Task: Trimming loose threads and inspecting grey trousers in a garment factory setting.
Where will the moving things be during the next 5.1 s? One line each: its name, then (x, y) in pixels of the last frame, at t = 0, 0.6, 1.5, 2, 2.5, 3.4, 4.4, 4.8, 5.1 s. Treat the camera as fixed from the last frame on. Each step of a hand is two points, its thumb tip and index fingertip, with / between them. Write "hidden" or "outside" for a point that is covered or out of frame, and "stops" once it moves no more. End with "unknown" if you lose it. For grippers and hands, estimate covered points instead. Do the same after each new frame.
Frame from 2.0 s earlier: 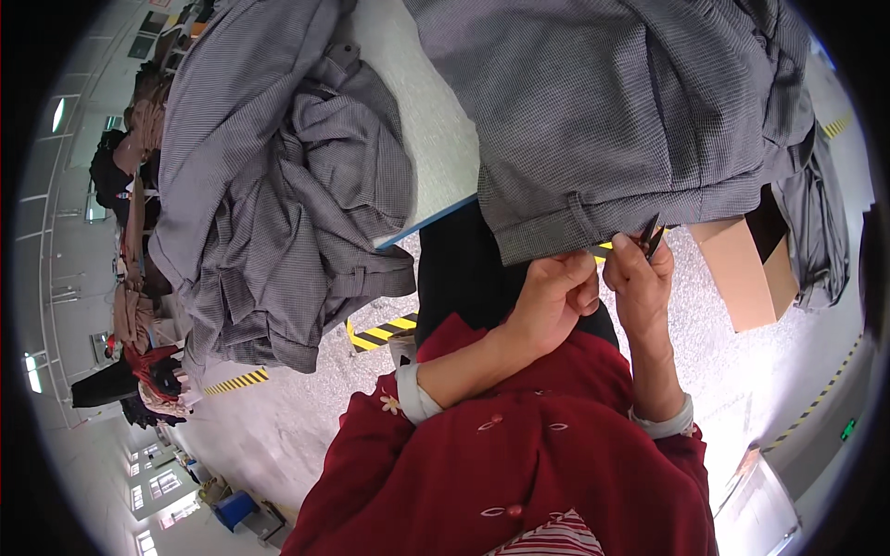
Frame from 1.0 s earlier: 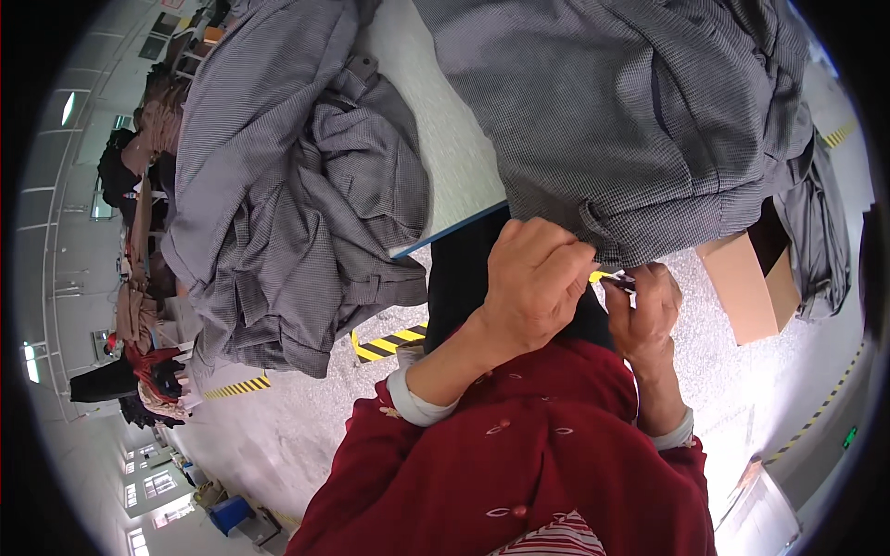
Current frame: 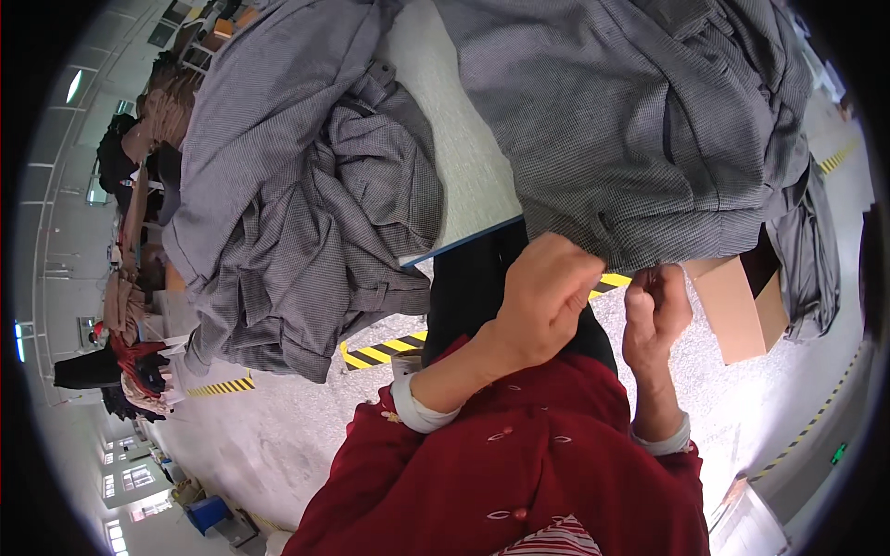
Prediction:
grey checked trousers: (619, 139) (624, 135) (620, 153) (620, 153) (612, 149) (609, 152) (658, 87) (593, 81) (526, 112)
black thread snips: (648, 288) (657, 285) (659, 283) (659, 284) (642, 316) (653, 292) (847, 181) (803, 211) (711, 211)
left hand: (595, 276)/(596, 268) (603, 241)/(588, 252) (602, 261)/(593, 255) (586, 234)/(584, 245) (584, 241)/(582, 251) (513, 268)/(516, 274) (530, 71)/(512, 61) (388, 17)/(378, 16) (364, 82)/(343, 69)
right hand: (618, 285)/(639, 282) (624, 275)/(634, 295) (630, 275)/(639, 300) (632, 275)/(642, 305) (615, 321)/(638, 293) (635, 297)/(647, 285) (825, 171)/(833, 175) (780, 207)/(787, 203) (684, 216)/(693, 214)

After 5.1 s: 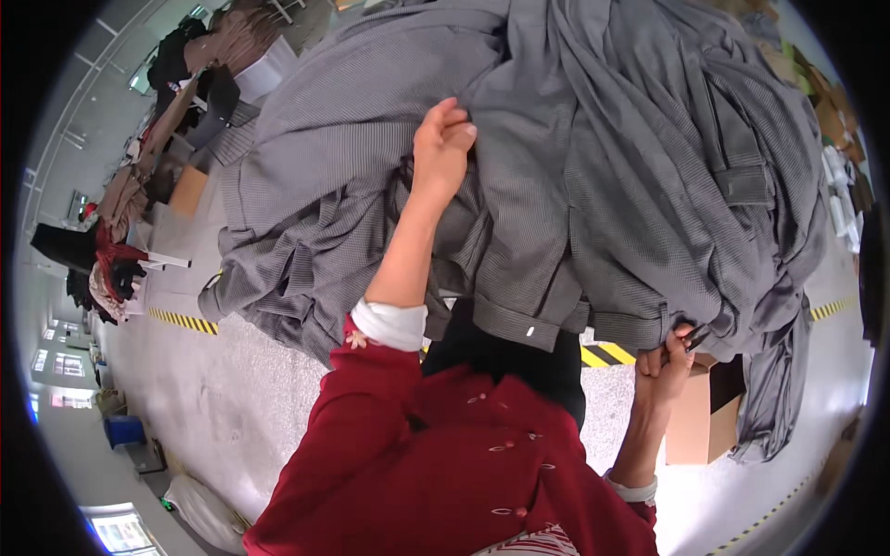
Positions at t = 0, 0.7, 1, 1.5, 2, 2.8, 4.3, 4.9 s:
grey checked trousers: (584, 208) (601, 242) (589, 248) (592, 247) (595, 241) (582, 225) (582, 202) (622, 188)
black thread snips: (695, 336) (687, 348) (684, 366) (652, 364) (647, 370) (649, 380) (722, 174) (794, 218)
left hand: (470, 129)/(454, 105) (562, 215)/(566, 210) (486, 281)/(486, 285) (526, 341)/(531, 336) (521, 341)/(517, 334) (512, 333)/(512, 330) (482, 115)/(478, 116) (521, 84)/(518, 82)
right hand: (673, 334)/(681, 335) (665, 344)/(673, 343) (660, 357)/(666, 353) (629, 356)/(644, 337) (628, 364)/(640, 354) (617, 377)/(628, 363) (711, 166)/(716, 157) (775, 206)/(772, 201)

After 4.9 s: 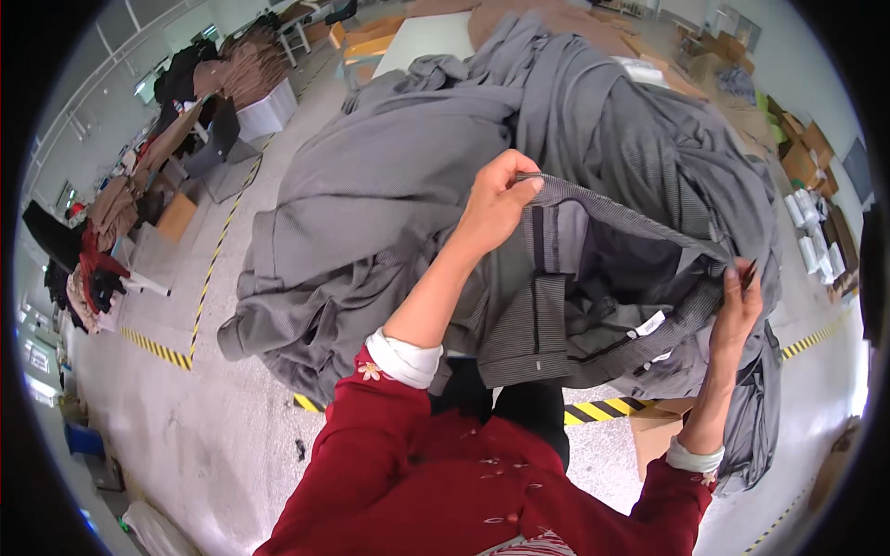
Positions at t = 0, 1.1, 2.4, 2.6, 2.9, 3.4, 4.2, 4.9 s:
grey checked trousers: (605, 264) (647, 268) (655, 262) (662, 261) (665, 267) (647, 269) stops
black thread snips: (747, 275) (760, 283) (748, 301) (728, 329) (722, 338) (723, 348) (711, 347) (706, 355)
left hand: (535, 181)/(533, 179) (602, 199)/(601, 189) (645, 166)/(634, 170) (658, 154)/(649, 157) (673, 148)/(661, 147) (659, 258)/(664, 255) (679, 324)/(681, 319) (679, 328)/(672, 332)
right hand: (730, 268)/(728, 265) (748, 274)/(745, 271) (732, 293)/(735, 278) (713, 321)/(713, 327) (707, 334)/(706, 339) (711, 336)/(704, 344) (691, 336)/(700, 348) (682, 343)/(695, 359)

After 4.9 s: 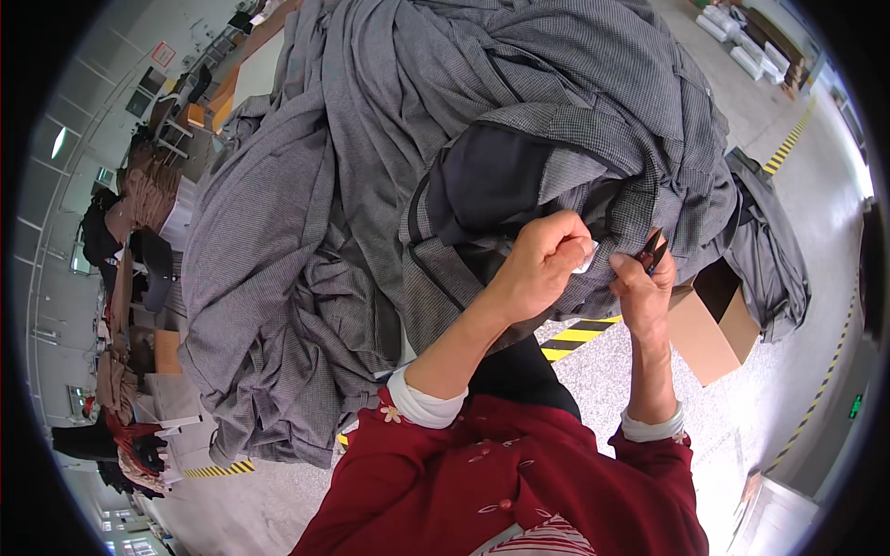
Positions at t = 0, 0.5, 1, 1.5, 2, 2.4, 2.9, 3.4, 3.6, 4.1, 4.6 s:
grey checked trousers: (521, 195) (519, 201) (521, 202) (523, 203) (522, 204) (518, 203) (525, 206) (525, 201) (521, 209) (512, 211) (510, 213)
black thread snips: (652, 254) (647, 262) (646, 260) (624, 279) (610, 277) (656, 264) (673, 243) (658, 273) (659, 268) (583, 303) (565, 259)
left hand: (589, 245)/(583, 253) (580, 252)/(576, 255) (584, 256)/(575, 265) (587, 258)/(576, 268) (589, 264)/(583, 271) (583, 259)/(572, 268) (552, 390)/(557, 382) (537, 306)/(537, 302) (436, 251)/(425, 239) (486, 259)/(482, 234) (504, 259)/(505, 250)
right hand: (612, 254)/(639, 266) (609, 261)/(634, 274) (610, 264)/(628, 264) (621, 295)/(638, 278) (612, 293)/(632, 293) (639, 274)/(656, 260) (655, 244)/(653, 229) (628, 269)/(631, 265) (632, 268)/(633, 262) (558, 296)/(560, 267) (544, 252)/(545, 218)

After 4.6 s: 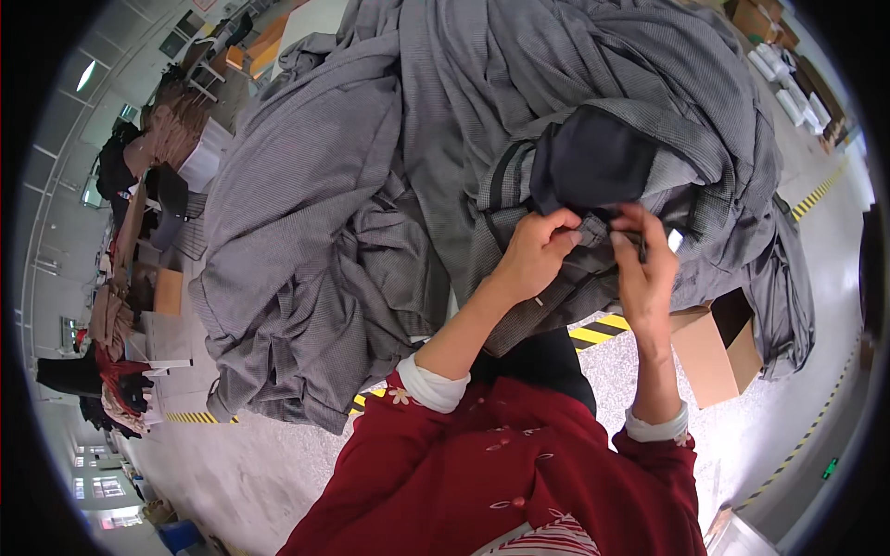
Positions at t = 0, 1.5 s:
grey checked trousers: (591, 195) (602, 208)
black thread snips: (640, 249) (695, 279)
left hand: (574, 239)/(575, 231) (561, 239)/(558, 214)
right hand: (621, 239)/(628, 206) (673, 270)/(676, 291)

